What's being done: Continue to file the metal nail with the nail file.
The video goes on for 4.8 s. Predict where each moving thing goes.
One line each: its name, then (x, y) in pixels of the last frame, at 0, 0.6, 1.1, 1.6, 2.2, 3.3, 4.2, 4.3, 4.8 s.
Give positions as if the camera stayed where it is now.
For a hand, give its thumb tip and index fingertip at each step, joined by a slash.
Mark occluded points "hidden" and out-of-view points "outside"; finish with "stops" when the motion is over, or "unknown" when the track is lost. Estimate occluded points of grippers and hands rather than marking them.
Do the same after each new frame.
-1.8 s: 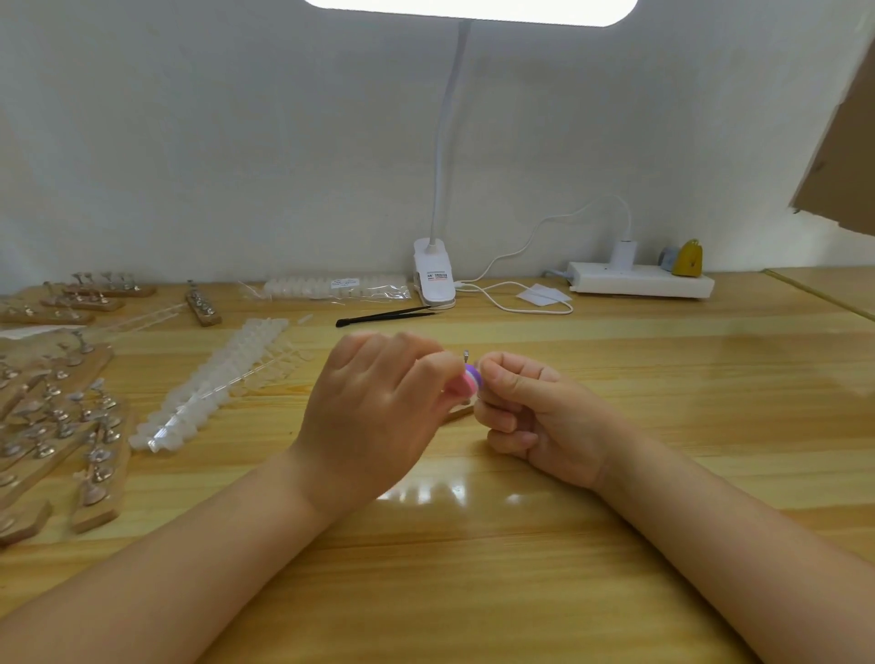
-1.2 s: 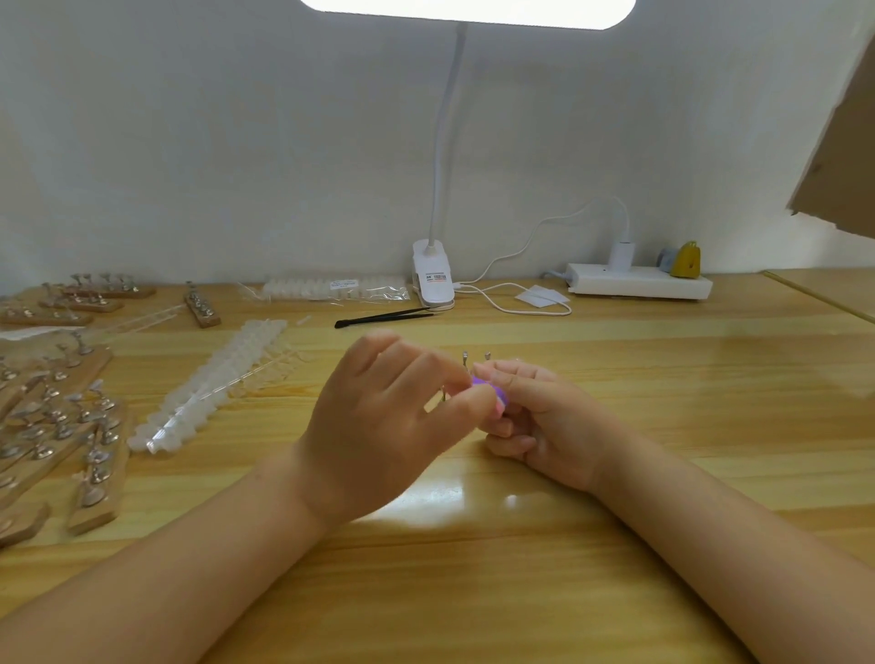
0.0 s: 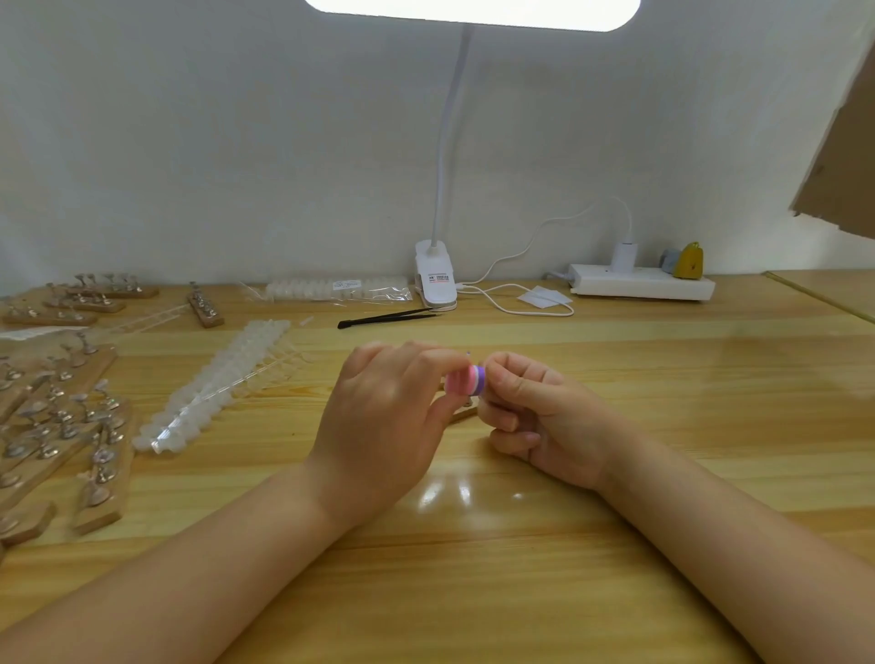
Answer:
pink and purple nail buffer: (468, 379) (465, 371) (460, 372) (501, 396) (457, 370) (498, 395) (464, 461) (461, 472) (461, 472)
left hand: (464, 377)/(462, 360) (459, 378)/(461, 354) (458, 376)/(457, 357) (475, 385)/(493, 385) (434, 365)/(459, 360) (469, 378)/(488, 379) (478, 451)/(460, 429) (472, 413)/(458, 399) (469, 396)/(478, 379)
right hand: (484, 375)/(486, 383) (485, 374)/(486, 384) (480, 370)/(487, 385) (470, 373)/(481, 395) (480, 371)/(488, 389) (480, 374)/(475, 392) (492, 348)/(510, 376) (485, 355)/(503, 384) (468, 380)/(454, 396)

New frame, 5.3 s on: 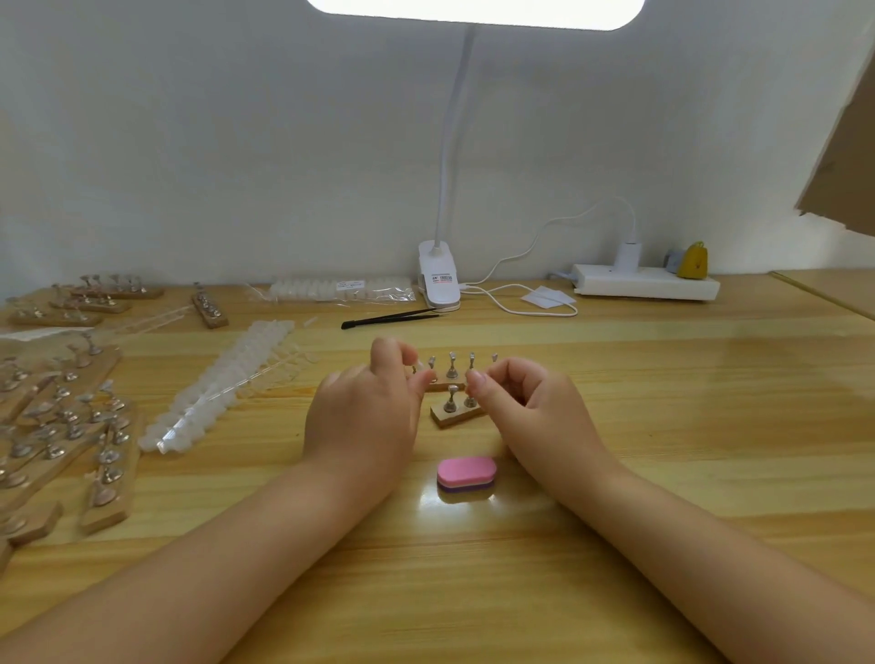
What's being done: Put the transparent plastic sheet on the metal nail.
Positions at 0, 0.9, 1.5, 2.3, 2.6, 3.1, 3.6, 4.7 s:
clear plastic nail tip: (417, 367) (443, 368) (461, 381) (461, 383) (467, 382) hidden hidden hidden
small metal nail stand: (451, 400) (472, 378) (467, 388) (465, 390) (470, 390) hidden hidden (477, 408)
left hand: (429, 364)/(408, 351) (444, 370)/(436, 355) (470, 386)/(459, 376) (470, 389)/(458, 382) (474, 390)/(466, 378) (469, 394)/(464, 384) (471, 405)/(460, 385) (482, 391)/(482, 381)
right hand: (467, 378)/(470, 403) (469, 385)/(468, 389) (469, 388)/(457, 388) (469, 392)/(458, 392) (474, 386)/(464, 391) (459, 384)/(441, 396) (461, 400)/(448, 397) (558, 383)/(558, 320)

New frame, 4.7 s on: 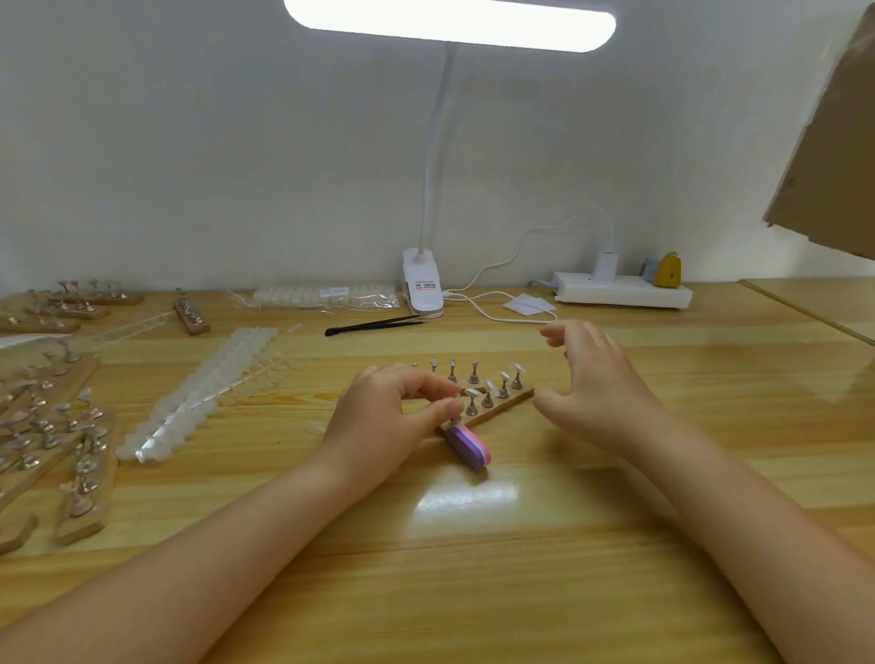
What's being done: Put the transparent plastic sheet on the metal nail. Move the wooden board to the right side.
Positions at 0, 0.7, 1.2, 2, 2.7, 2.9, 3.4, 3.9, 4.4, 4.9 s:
pink and purple nail buffer: (468, 446) (472, 453) (581, 404) (626, 396) (627, 390) (628, 387) (481, 405) (444, 431) stops
wooden board with metal nail stands: (489, 407) (527, 404) (794, 360) (865, 325) hidden hidden hidden hidden hidden hidden
small metal nail stand: (455, 415) (483, 397) hidden hidden hidden hidden hidden hidden hidden hidden
clear plastic strip of nail tips: hidden (332, 429) (332, 429) (332, 429) (332, 429) (332, 429) (332, 429) (374, 398) (425, 360) (419, 371)
left hand: (461, 398)/(462, 387) (467, 459)/(480, 452) (611, 381)/(588, 376) (628, 402)/(617, 406) (634, 396)/(629, 393) (642, 379)/(623, 380) (457, 428)/(457, 418) (374, 402)/(333, 413) (390, 352)/(401, 339) (405, 354)/(414, 357)
right hand: (536, 390)/(536, 328) (558, 407)/(555, 348) (797, 372)/(848, 352) (809, 340)/(874, 339) (817, 339)/outside (752, 329)/(770, 317) (528, 334)/(522, 327) (490, 387)/(505, 339) (467, 337)/(455, 364) (434, 379)/(438, 382)

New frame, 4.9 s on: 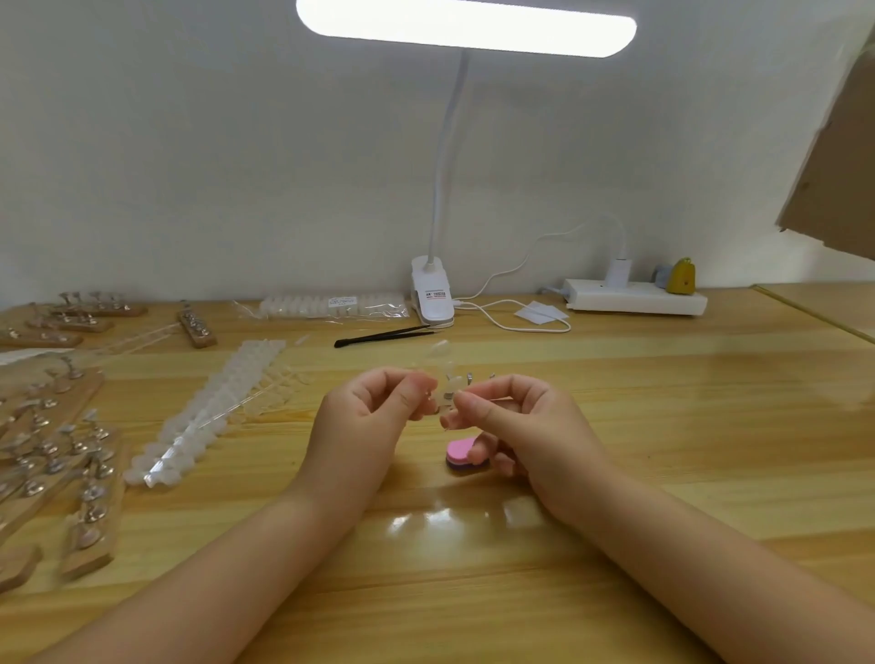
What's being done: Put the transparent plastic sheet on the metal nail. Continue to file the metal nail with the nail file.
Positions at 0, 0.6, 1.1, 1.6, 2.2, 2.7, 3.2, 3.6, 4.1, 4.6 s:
pink and purple nail buffer: (463, 452) (463, 452) (463, 452) (463, 452) (463, 452) (469, 453) (442, 390) (452, 398) (504, 437) (476, 415)
wooden board with metal nail stands: (442, 405) (442, 405) (442, 405) (442, 405) (452, 405) (464, 424) stops
clear plastic strip of nail tips: (437, 387) (424, 424) (426, 422) (444, 428) (354, 425) (280, 422) stops
clear plastic nail tip: hidden (440, 405) (448, 402) (474, 387) hidden hidden (483, 379) (479, 397) hidden hidden
left hand: (426, 372)/(434, 373) (436, 394)/(435, 412) (449, 389)/(436, 405) (432, 375)/(438, 395) (398, 400)/(404, 362) (470, 436)/(459, 414) (436, 389)/(432, 359) (434, 396)/(445, 379) (468, 417)/(497, 410) (430, 415)/(467, 391)
right hand: (457, 398)/(458, 398) (438, 408)/(441, 415) (448, 403)/(447, 406) (470, 392)/(468, 401) (506, 385)/(503, 389) (527, 369)/(524, 380) (487, 378)/(483, 390) (479, 397)/(477, 415) (473, 410)/(470, 421) (475, 406)/(475, 414)

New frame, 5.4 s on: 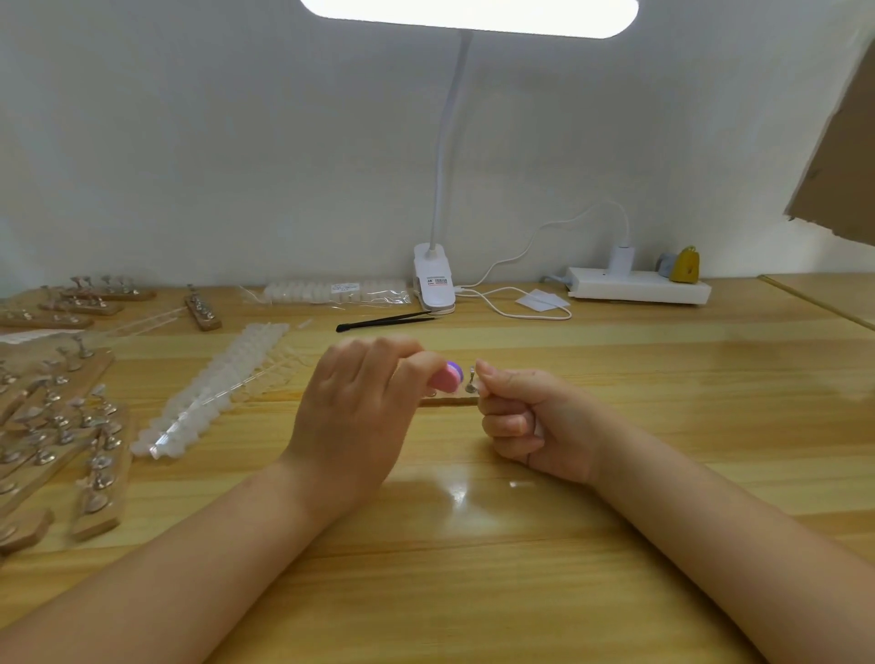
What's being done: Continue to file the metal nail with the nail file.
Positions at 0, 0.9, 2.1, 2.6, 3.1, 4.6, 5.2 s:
pink and purple nail buffer: (446, 375) (484, 404) (449, 375) (496, 414) (469, 392) (441, 440) (440, 443)
clear plastic nail tip: (474, 375) hidden (472, 373) hidden hidden (478, 371) (456, 391)
left hand: (431, 369)/(439, 355) (461, 389)/(474, 381) (418, 360)/(454, 363) (457, 389)/(487, 386) (443, 382)/(461, 371) (453, 431)/(450, 418) (451, 407)/(465, 388)
right hand: (475, 370)/(477, 390) (465, 375)/(474, 404) (467, 364)/(480, 388) (460, 372)/(465, 402) (461, 370)/(472, 403) (479, 366)/(482, 380) (456, 387)/(449, 408)

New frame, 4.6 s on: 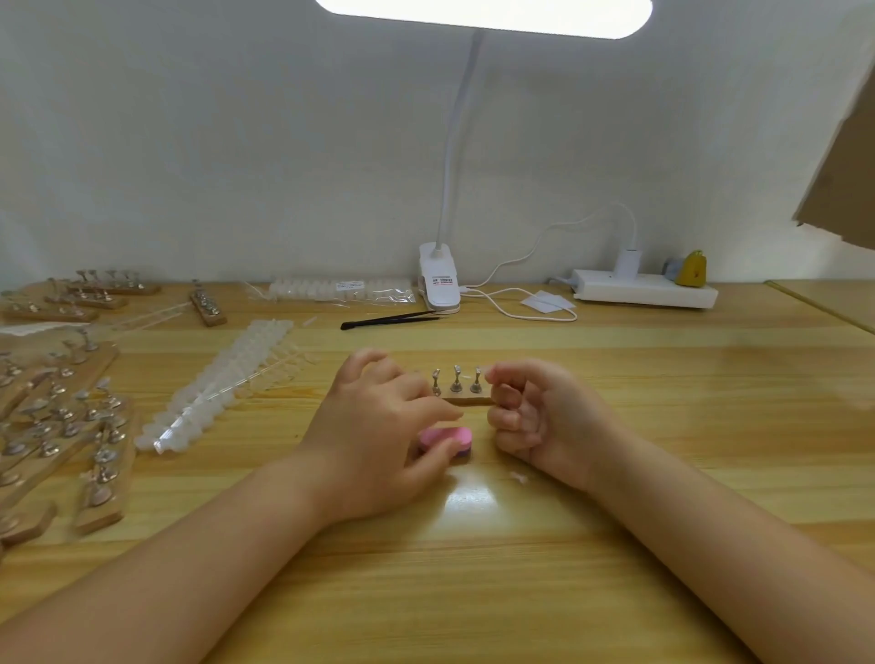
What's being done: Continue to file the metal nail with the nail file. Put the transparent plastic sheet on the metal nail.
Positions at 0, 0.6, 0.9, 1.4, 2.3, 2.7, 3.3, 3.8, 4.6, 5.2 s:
clear plastic nail tip: (484, 371) (461, 391) (388, 355) (426, 380) (438, 378) (447, 381) (444, 377) (448, 381) (453, 385) (460, 384)
small metal nail stand: hidden hidden (416, 384) (456, 395) (462, 380) (453, 390) (449, 388) (452, 389) (456, 393) (460, 392)
left hand: (458, 432)/(454, 418) (457, 407)/(471, 388) (388, 352)/(378, 341) (427, 384)/(425, 372) (441, 392)/(435, 369) (447, 396)/(440, 379) (446, 383)/(436, 373) (449, 388)/(444, 384) (459, 394)/(454, 384) (422, 386)/(433, 356)
right hand: (485, 366)/(488, 380) (461, 387)/(455, 408) (476, 360)/(465, 390) (459, 402)/(456, 399) (458, 389)/(457, 385) (454, 397)/(449, 393) (450, 399)/(447, 394) (452, 395)/(450, 391) (447, 404)/(449, 401) (456, 394)/(453, 391)

